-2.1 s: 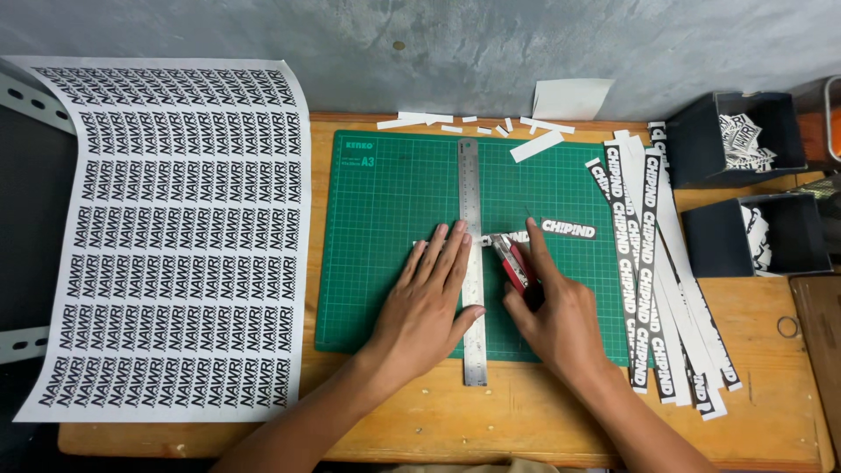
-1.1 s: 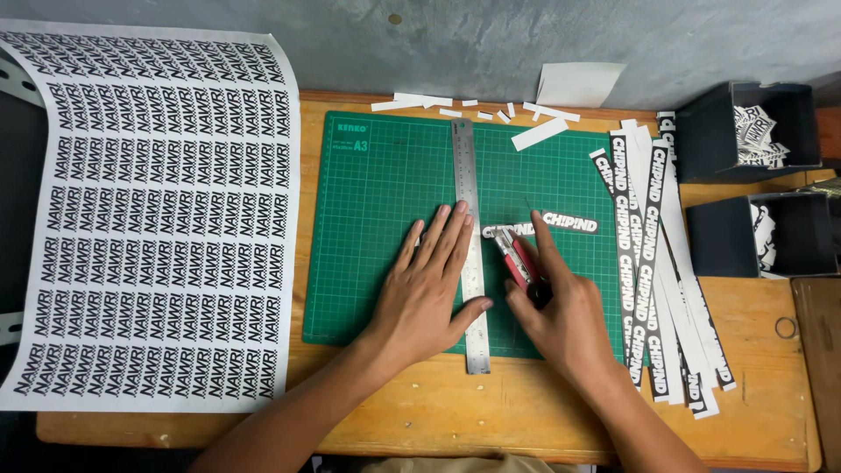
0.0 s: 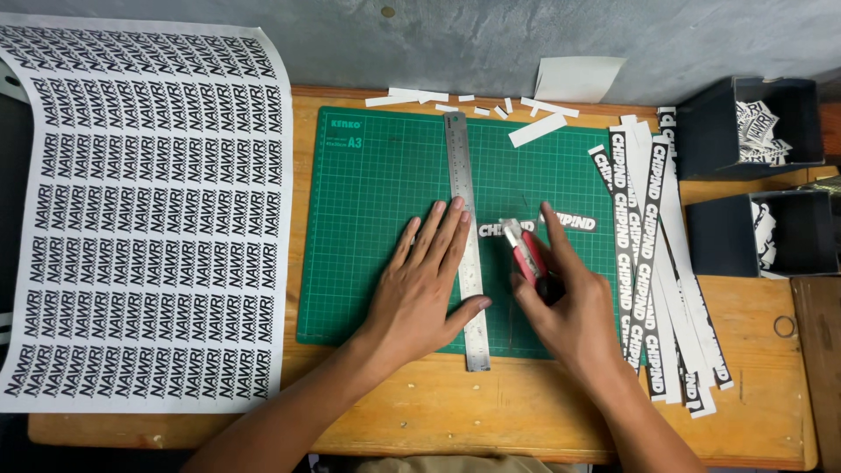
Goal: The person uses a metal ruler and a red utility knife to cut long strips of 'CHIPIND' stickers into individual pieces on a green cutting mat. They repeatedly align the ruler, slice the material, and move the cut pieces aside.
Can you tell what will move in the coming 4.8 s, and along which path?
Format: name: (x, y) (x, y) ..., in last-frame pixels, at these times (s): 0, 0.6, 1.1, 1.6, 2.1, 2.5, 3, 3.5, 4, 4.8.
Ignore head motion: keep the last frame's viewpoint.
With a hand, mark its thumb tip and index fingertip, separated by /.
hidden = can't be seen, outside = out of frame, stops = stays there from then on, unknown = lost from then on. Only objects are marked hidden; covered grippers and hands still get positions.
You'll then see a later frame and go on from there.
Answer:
red utility knife: (527, 256) (582, 236) (581, 229) (589, 223) (560, 234) (551, 237) (549, 236) (579, 225) (572, 225) (579, 220)
CHIPIND sticker: (569, 221) (569, 221) (569, 221) (569, 221) (569, 221) (569, 221) (569, 221) (569, 221) (566, 212) (563, 202)
left hand: (492, 302)/(469, 215) (497, 302)/(470, 229) (481, 302)/(469, 231) (482, 303)/(471, 232) (483, 303)/(471, 236) (482, 302)/(471, 235) (482, 303)/(471, 236) (483, 303)/(472, 236) (482, 306)/(468, 239) (483, 307)/(469, 243)
right hand: (520, 283)/(548, 205) (555, 251)/(579, 209) (559, 246)/(588, 206) (565, 250)/(601, 201) (554, 261)/(575, 212) (545, 265)/(561, 218) (544, 265)/(558, 216) (568, 250)/(592, 200) (566, 252)/(587, 205) (565, 246)/(592, 197)

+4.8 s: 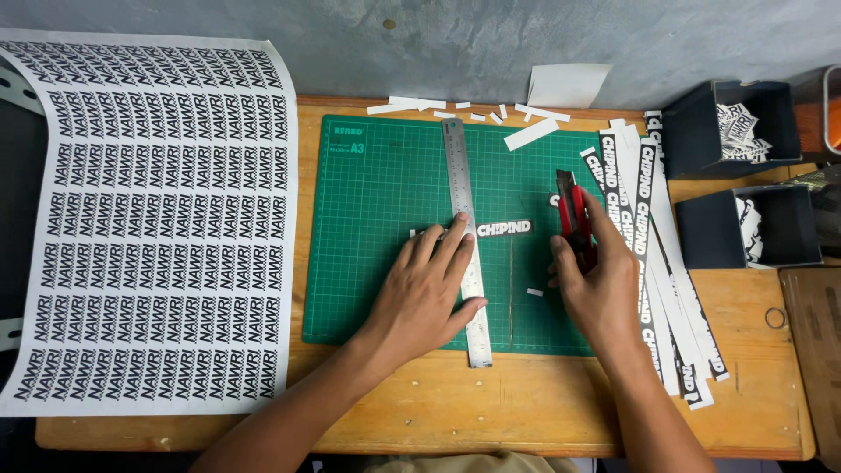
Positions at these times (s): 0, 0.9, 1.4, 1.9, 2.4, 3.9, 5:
red utility knife: (573, 217) (492, 256) (482, 253) (528, 277) (539, 264) (539, 259) (526, 252)
CHIPIND sticker: (557, 201) (580, 197) stops
CHIPIND sticker: hidden hidden (502, 230) (502, 230) (502, 232) (555, 202) (553, 199)
CHIPIND sticker strip: (480, 230) (476, 230) (443, 232) (439, 237) (441, 237) (458, 228) (490, 234)
left hand: (484, 302)/(469, 241) (478, 305)/(469, 243) (469, 303)/(468, 249) (476, 305)/(467, 243) (475, 306)/(473, 238) (443, 271)/(448, 234) (486, 304)/(472, 225)
right hand: (561, 241)/(585, 194) (496, 286)/(494, 233) (493, 293)/(485, 234) (524, 305)/(532, 255) (540, 287)/(535, 235) (538, 283)/(549, 220) (514, 269)/(526, 241)

